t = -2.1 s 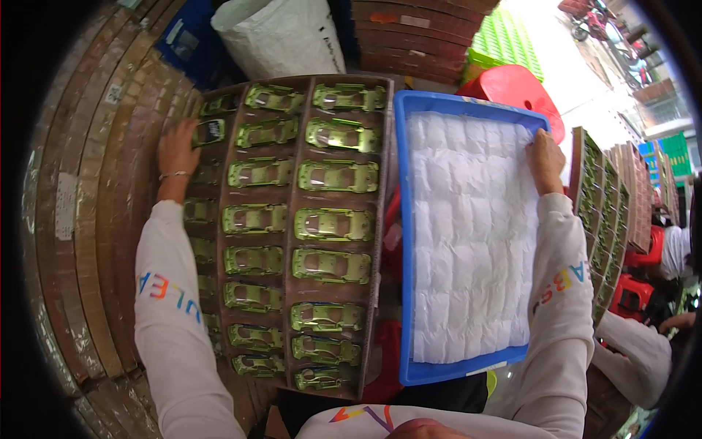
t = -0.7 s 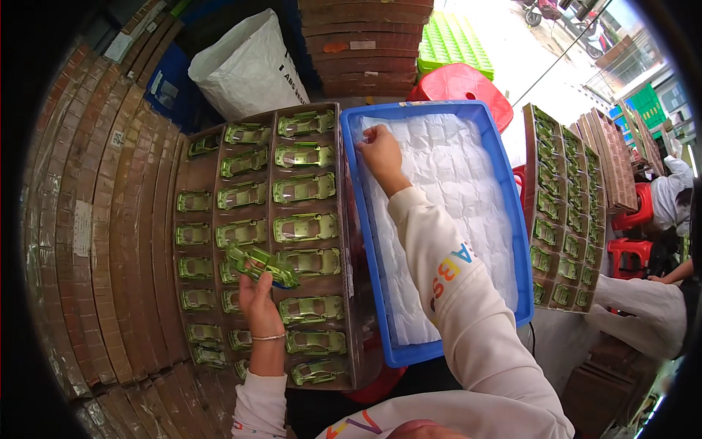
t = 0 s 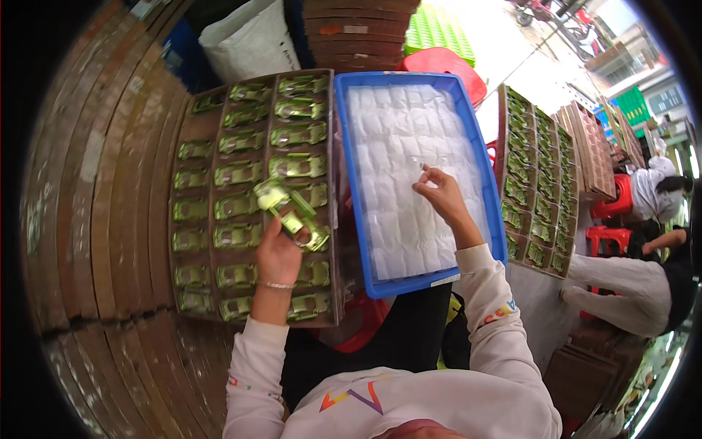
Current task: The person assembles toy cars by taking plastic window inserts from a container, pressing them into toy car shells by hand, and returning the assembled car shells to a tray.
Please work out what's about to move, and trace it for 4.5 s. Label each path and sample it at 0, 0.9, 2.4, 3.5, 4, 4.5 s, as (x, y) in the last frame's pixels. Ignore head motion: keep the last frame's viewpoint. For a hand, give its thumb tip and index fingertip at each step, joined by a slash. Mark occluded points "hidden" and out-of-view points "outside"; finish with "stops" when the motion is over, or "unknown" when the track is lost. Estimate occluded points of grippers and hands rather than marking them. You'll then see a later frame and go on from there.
green toy car shell: (291, 214) (316, 247) (320, 244) (309, 221) (309, 221) (315, 227)
clear plastic window insert: (421, 167) (318, 261) (320, 251) (312, 234) (310, 232) (315, 228)
left hand: (272, 221)/(286, 207) (285, 234)/(319, 225) (289, 237)/(326, 228) (308, 238)/(308, 235) (308, 238)/(309, 228) (313, 242)/(310, 218)
right hand: (416, 186)/(421, 186) (345, 288)/(332, 281) (338, 283)/(329, 274) (333, 275)/(332, 272) (333, 277)/(333, 271) (341, 254)/(338, 232)

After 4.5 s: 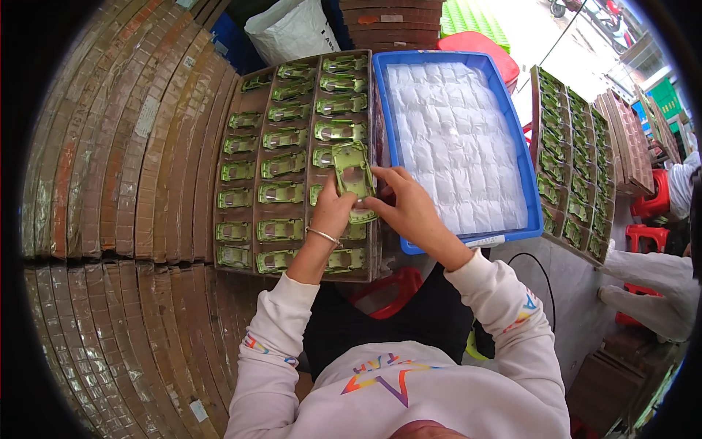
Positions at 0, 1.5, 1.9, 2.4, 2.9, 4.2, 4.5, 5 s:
green toy car shell: (354, 179) (308, 188) (301, 195) (279, 173) (253, 119) hidden hidden hidden
green toy car shell: (257, 80) (257, 80) (257, 80) (257, 80) (257, 80) hidden hidden (223, 98)
clear plastic window insert: hidden hidden (489, 202) (490, 188) (452, 154) (454, 128) (478, 129) (453, 136)
left hand: (351, 192)/(350, 172) (294, 201)/(291, 185) (288, 204)/(284, 191) (277, 190)/(270, 177) (242, 136)/(237, 126) (237, 96)/(241, 90) unknown
right hand: (376, 199)/(374, 177) (443, 205)/(441, 187) (492, 205)/(487, 195) (492, 188)/(487, 182) (454, 154)/(449, 149) (458, 140)/(462, 124) (475, 136)/(476, 127) (457, 138)/(452, 129)

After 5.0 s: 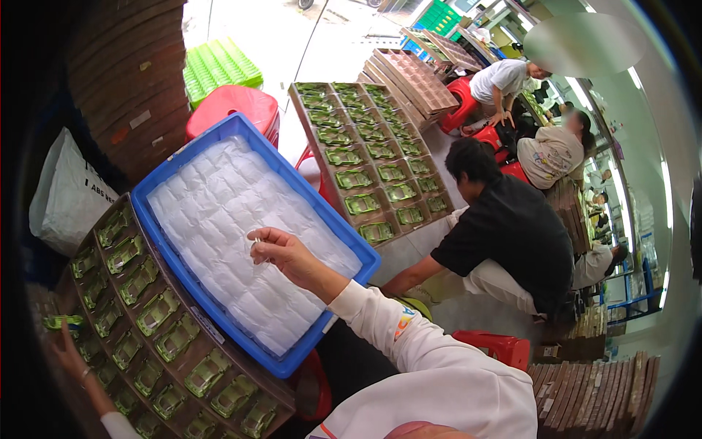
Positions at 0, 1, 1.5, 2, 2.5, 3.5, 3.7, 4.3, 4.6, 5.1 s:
green toy car shell: (63, 322) (269, 383) (275, 403) (275, 405) (273, 405) (247, 392) (242, 386) (255, 406) (262, 403) (256, 399)
clear plastic window insert: (254, 245) (300, 385) (281, 414) (277, 410) (270, 400) (247, 386) (244, 382) (239, 376) (247, 376) (243, 372)
left hand: (58, 329)/(55, 331) (219, 368)/(250, 343) (225, 391)/(249, 360) (224, 389)/(246, 363) (228, 389)/(249, 364) (245, 381)/(237, 366) (243, 377)/(236, 363) (243, 386)/(229, 371) (251, 384)/(237, 372) (255, 383)/(231, 369)
right hand: (259, 246)/(249, 237) (319, 383)/(313, 376) (316, 410)/(304, 413) (307, 409)/(294, 416) (309, 405)/(293, 409) (290, 398)/(281, 392) (286, 396)/(280, 391) (274, 394)/(253, 374) (260, 380)/(248, 367) (261, 377)/(245, 363)

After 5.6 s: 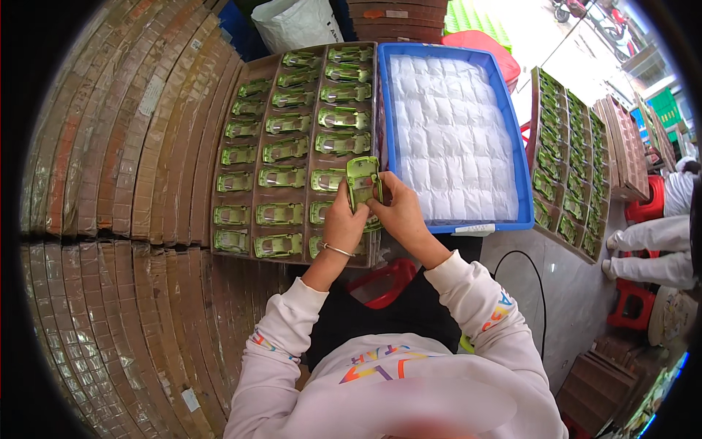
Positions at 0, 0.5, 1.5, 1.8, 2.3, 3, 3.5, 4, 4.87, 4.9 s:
green toy car shell: (365, 189) (326, 157) (259, 55) (250, 60) (258, 63) (242, 72) stops
clear plastic window insert: (365, 189) (341, 165) hidden hidden hidden hidden hidden hidden hidden hidden
brown tray of green car shells: (291, 149) (291, 149) (291, 149) (291, 149) (291, 149) (296, 150) (287, 153) (289, 165) (507, 132) (523, 139)
left hand: (359, 203)/(352, 180) (345, 175)/(337, 166) (247, 75)/(242, 75) (236, 81)/(222, 79) (240, 89)/(235, 81) (219, 205)/(210, 200) (214, 222)/(207, 219) (221, 234)/(222, 232) (365, 176)/(362, 164) (390, 170)/(385, 157)
right hand: (372, 201)/(373, 184) (349, 179)/(349, 162) (393, 164)/(390, 152) (389, 162)/(385, 152) (391, 166)/(387, 157) (364, 184)/(380, 168) (368, 185)/(372, 168) (376, 180)/(388, 150) (579, 214)/(589, 183) (589, 220)/(599, 191)

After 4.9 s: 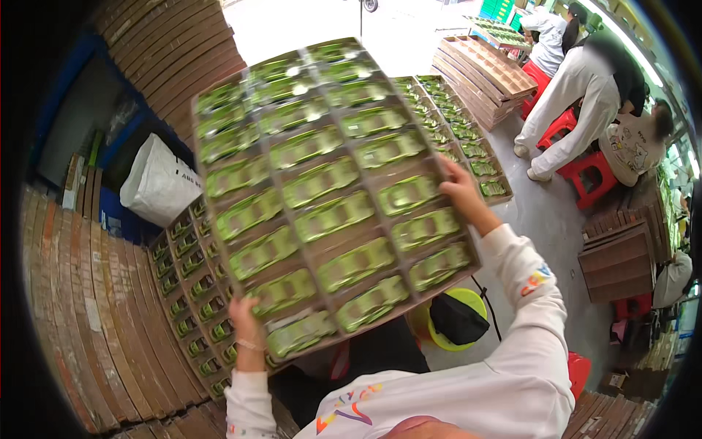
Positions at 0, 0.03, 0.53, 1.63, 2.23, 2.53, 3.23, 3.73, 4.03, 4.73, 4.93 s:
brown tray of green car shells: (324, 187) (343, 179) (456, 131) (434, 140) (429, 132) stops
white foam sheet: (302, 208) (302, 208) (302, 208) (302, 208) (302, 208) (302, 208) (302, 208) (286, 240) (309, 305) hidden hidden
left hand: (249, 299)/(246, 290) (262, 284)/(257, 273) (391, 182)/(391, 181) (392, 189)/(374, 178) (290, 258)/(287, 248) (247, 351)/(244, 344) (276, 342)/(275, 333) (261, 301)/(281, 286) (302, 342)/(302, 330) (320, 360)/(322, 352) (313, 366)/(315, 358)
right hand: (441, 191)/(433, 156) (458, 184)/(450, 151) (528, 154)/(525, 135) (496, 143)/(498, 135) (436, 148)/(433, 139) (326, 253)/(319, 247) (319, 266)/(318, 263) (301, 308)/(293, 303) (333, 339)/(321, 327) (325, 296)/(323, 297) (325, 292)/(323, 291)

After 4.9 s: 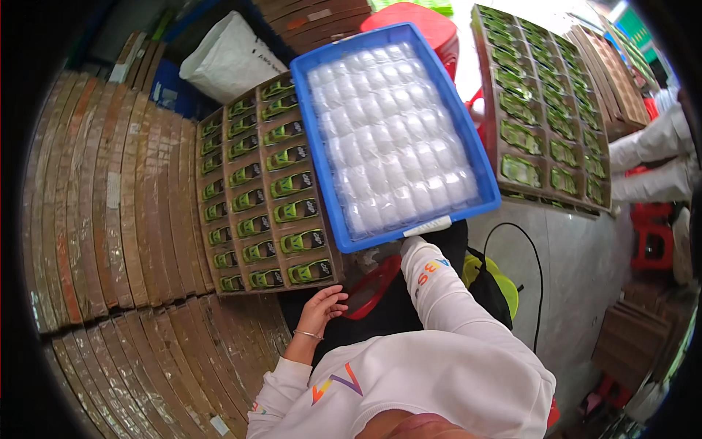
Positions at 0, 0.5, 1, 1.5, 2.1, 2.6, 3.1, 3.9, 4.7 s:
green toy car shell: (310, 271) (310, 271) (310, 271) (312, 271) (287, 260) (296, 257) (308, 266) (308, 272) (294, 266)
clear plastic window insert: hidden hidden hidden hidden hidden hidden hidden (359, 177) (291, 267)
left hand: (334, 296)/(339, 288) (328, 292)/(334, 283) (313, 270)/(309, 257) (310, 280)/(314, 271) (294, 267)/(286, 264) (293, 257)/(292, 256) (305, 265)/(304, 263) (310, 268)/(307, 258) (277, 249)/(301, 234)
right hand: (376, 218)/(374, 216) (378, 229)/(376, 219) (360, 290)/(353, 291) (343, 181)/(343, 179) (335, 181)/(334, 175) (338, 189)/(335, 176) (342, 196)/(335, 181) (356, 183)/(356, 171) (315, 286)/(306, 279)

